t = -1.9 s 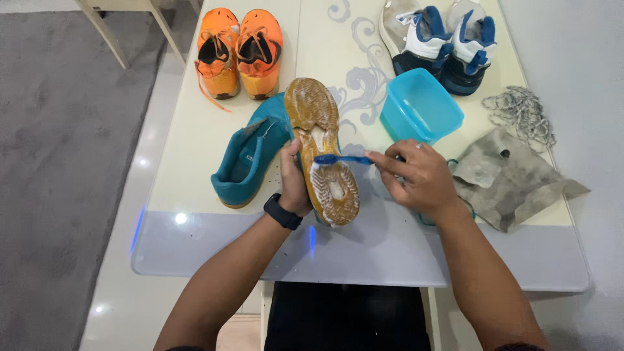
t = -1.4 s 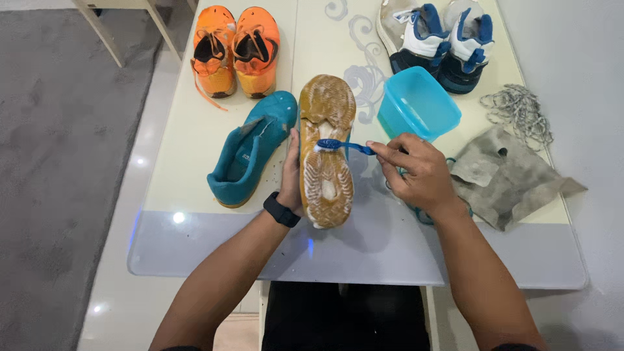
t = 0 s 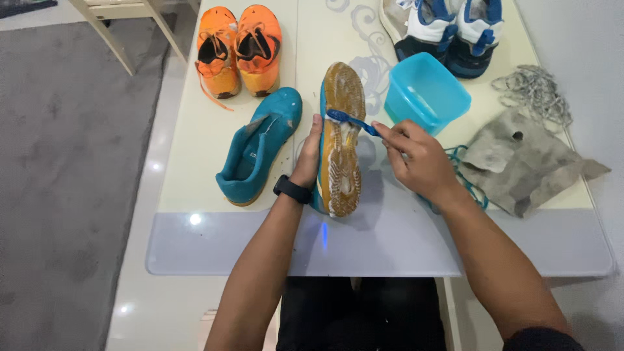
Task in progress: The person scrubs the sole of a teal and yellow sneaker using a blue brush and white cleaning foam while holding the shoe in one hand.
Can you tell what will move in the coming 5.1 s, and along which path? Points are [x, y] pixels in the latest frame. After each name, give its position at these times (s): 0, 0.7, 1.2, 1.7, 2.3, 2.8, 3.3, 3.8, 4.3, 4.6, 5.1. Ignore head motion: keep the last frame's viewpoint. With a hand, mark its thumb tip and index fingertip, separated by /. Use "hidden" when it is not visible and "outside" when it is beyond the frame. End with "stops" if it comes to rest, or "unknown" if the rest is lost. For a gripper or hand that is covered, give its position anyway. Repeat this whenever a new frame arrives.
teal sneaker with soapy yellow sole: [339, 139] [337, 142] [338, 139] [338, 139] [333, 140] [330, 138] [323, 135] [318, 134] [317, 134] [314, 133] [311, 135]
blue toothbrush: [367, 127] [367, 135] [369, 136] [369, 137] [375, 150] [378, 151] [381, 151] [379, 159] [378, 161] [376, 162] [375, 170]
left hand: [320, 119]/[343, 122] [322, 126]/[326, 118] [326, 118]/[325, 109] [323, 119]/[325, 110] [322, 120]/[331, 119] [312, 117]/[325, 139] [304, 114]/[306, 111] [300, 104]/[293, 105] [295, 108]/[290, 105] [292, 111]/[290, 106] [288, 108]/[292, 106]
right hand: [387, 142]/[373, 128] [388, 145]/[373, 139] [396, 144]/[375, 138] [394, 144]/[374, 138] [398, 155]/[374, 148] [402, 158]/[379, 152] [405, 157]/[383, 152] [401, 162]/[378, 161] [398, 163]/[375, 163] [396, 165]/[374, 165] [393, 171]/[371, 175]

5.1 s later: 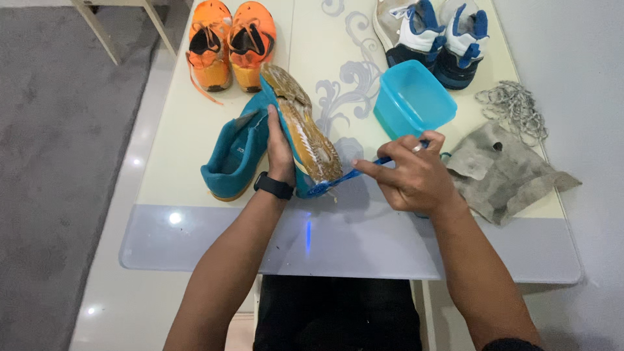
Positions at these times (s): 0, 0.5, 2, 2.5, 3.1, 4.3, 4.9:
teal sneaker with soapy yellow sole: [299, 132] [295, 132] [315, 134] [323, 137] [300, 131] [298, 138] [292, 136]
blue toothbrush: [362, 170] [363, 165] [362, 146] [360, 132] [351, 162] [354, 161] [338, 172]
left hand: [278, 103]/[281, 102] [272, 96]/[278, 98] [294, 110]/[299, 101] [315, 113]/[315, 106] [273, 104]/[294, 98] [286, 125]/[332, 127] [283, 130]/[319, 127]
right hand: [379, 171]/[357, 174] [385, 166]/[360, 167] [382, 151]/[360, 147] [380, 142]/[360, 133] [371, 163]/[353, 160] [373, 159]/[353, 157] [353, 172]/[338, 169]

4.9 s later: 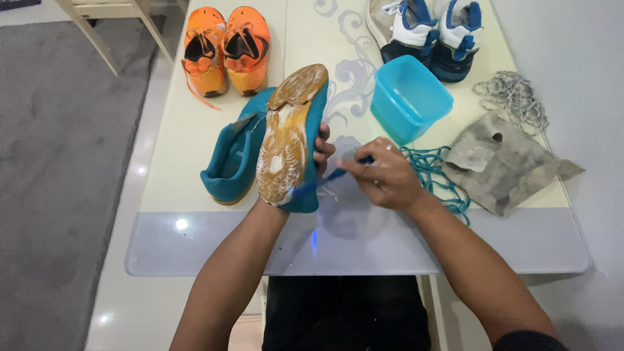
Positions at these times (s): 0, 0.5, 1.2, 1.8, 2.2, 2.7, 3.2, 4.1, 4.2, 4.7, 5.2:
teal sneaker with soapy yellow sole: [292, 138] [293, 139] [314, 138] [315, 140] [317, 141] [314, 139] [315, 140] [315, 138] [315, 140] [324, 146] [323, 141]
blue toothbrush: [337, 173] [344, 148] [359, 131] [358, 126] [358, 129] [356, 129] [357, 131] [351, 134] [346, 149] [350, 142] [357, 130]
left hand: [282, 133]/[318, 128] [294, 137]/[328, 129] [286, 119]/[330, 125] [288, 123]/[331, 129] [286, 124]/[332, 127] [284, 118]/[325, 122] [285, 123]/[327, 127] [283, 119]/[327, 123] [293, 117]/[333, 128] [297, 121]/[333, 121] [303, 118]/[326, 116]
right hand: [352, 171]/[338, 169] [362, 155]/[347, 147] [383, 141]/[367, 132] [381, 141]/[363, 128] [377, 143]/[362, 128] [377, 143]/[359, 130] [377, 147]/[360, 133] [370, 147]/[355, 135] [363, 158]/[349, 146] [368, 154]/[353, 141] [376, 144]/[362, 129]

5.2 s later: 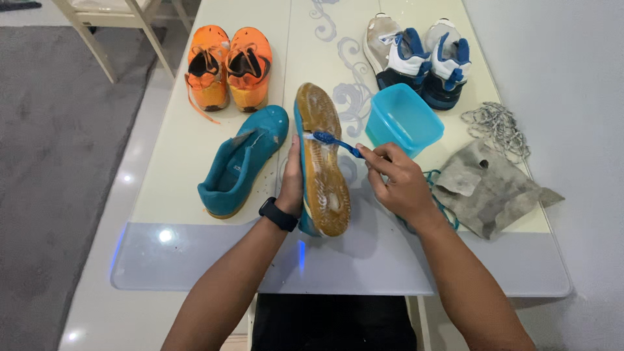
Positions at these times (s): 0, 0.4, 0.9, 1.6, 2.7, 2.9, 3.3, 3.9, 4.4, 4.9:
teal sneaker with soapy yellow sole: [321, 160] [321, 160] [323, 160] [312, 158] [296, 156] [295, 154] [292, 152] [287, 153] stops
blue toothbrush: [354, 151] [353, 152] [351, 157] [347, 167] [348, 171] [347, 169] [351, 184] [346, 182] [347, 174] [344, 170]
left hand: [304, 138]/[325, 136] [303, 137]/[331, 140] [302, 138]/[324, 136] [287, 131]/[322, 137] [264, 132]/[307, 132] [277, 125]/[312, 137] [262, 132]/[299, 135] [253, 135]/[290, 130] [259, 137]/[291, 131] [260, 131]/[280, 122]
right hand: [372, 166]/[359, 151] [371, 166]/[358, 150] [369, 169]/[355, 154] [364, 177]/[349, 166] [365, 183]/[349, 176] [369, 178]/[351, 169] [371, 188]/[351, 183] [365, 185]/[347, 180] [367, 182]/[351, 175] [365, 179]/[349, 173]

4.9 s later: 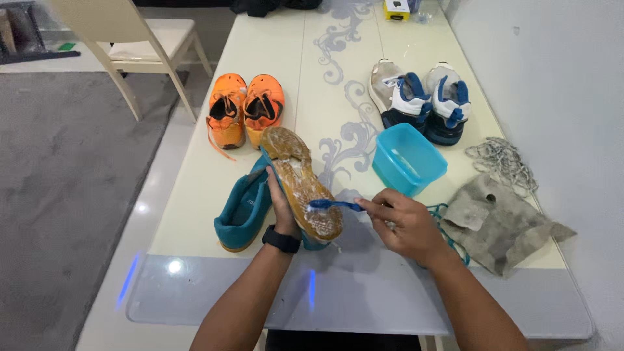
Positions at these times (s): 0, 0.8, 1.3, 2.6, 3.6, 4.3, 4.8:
teal sneaker with soapy yellow sole: [299, 186] [303, 186] [309, 188] [323, 192] [311, 189] [308, 187] [304, 189]
blue toothbrush: [353, 206] [349, 211] [350, 211] [359, 192] [349, 209] [351, 216] [357, 220]
left hand: [275, 169]/[293, 159] [276, 171]/[300, 159] [282, 166]/[292, 159] [298, 177]/[310, 165] [293, 165]/[298, 156] [288, 170]/[298, 162] [280, 177]/[308, 172]
right hand: [374, 215]/[358, 209] [370, 218]/[354, 211] [368, 217]/[353, 210] [376, 204]/[363, 193] [369, 220]/[353, 210] [369, 221]/[354, 217] [374, 223]/[360, 220]

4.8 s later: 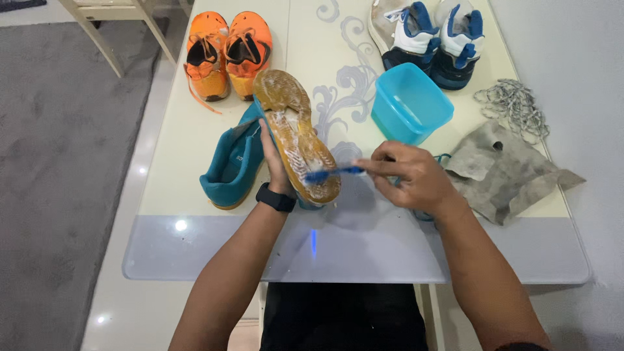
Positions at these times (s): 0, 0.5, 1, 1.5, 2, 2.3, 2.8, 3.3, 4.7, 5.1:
blue toothbrush: [352, 170] [350, 174] [351, 175] [351, 156] [345, 168] [344, 174] [350, 173] [352, 172] [357, 167] [352, 169]
left hand: [268, 126]/[300, 120] [257, 125]/[291, 117] [249, 124]/[289, 111] [247, 132]/[297, 105] [269, 133]/[310, 120] [251, 124]/[295, 111] [254, 130]/[287, 119] [264, 117]/[287, 117] [258, 130]/[309, 124] [250, 141]/[308, 116]

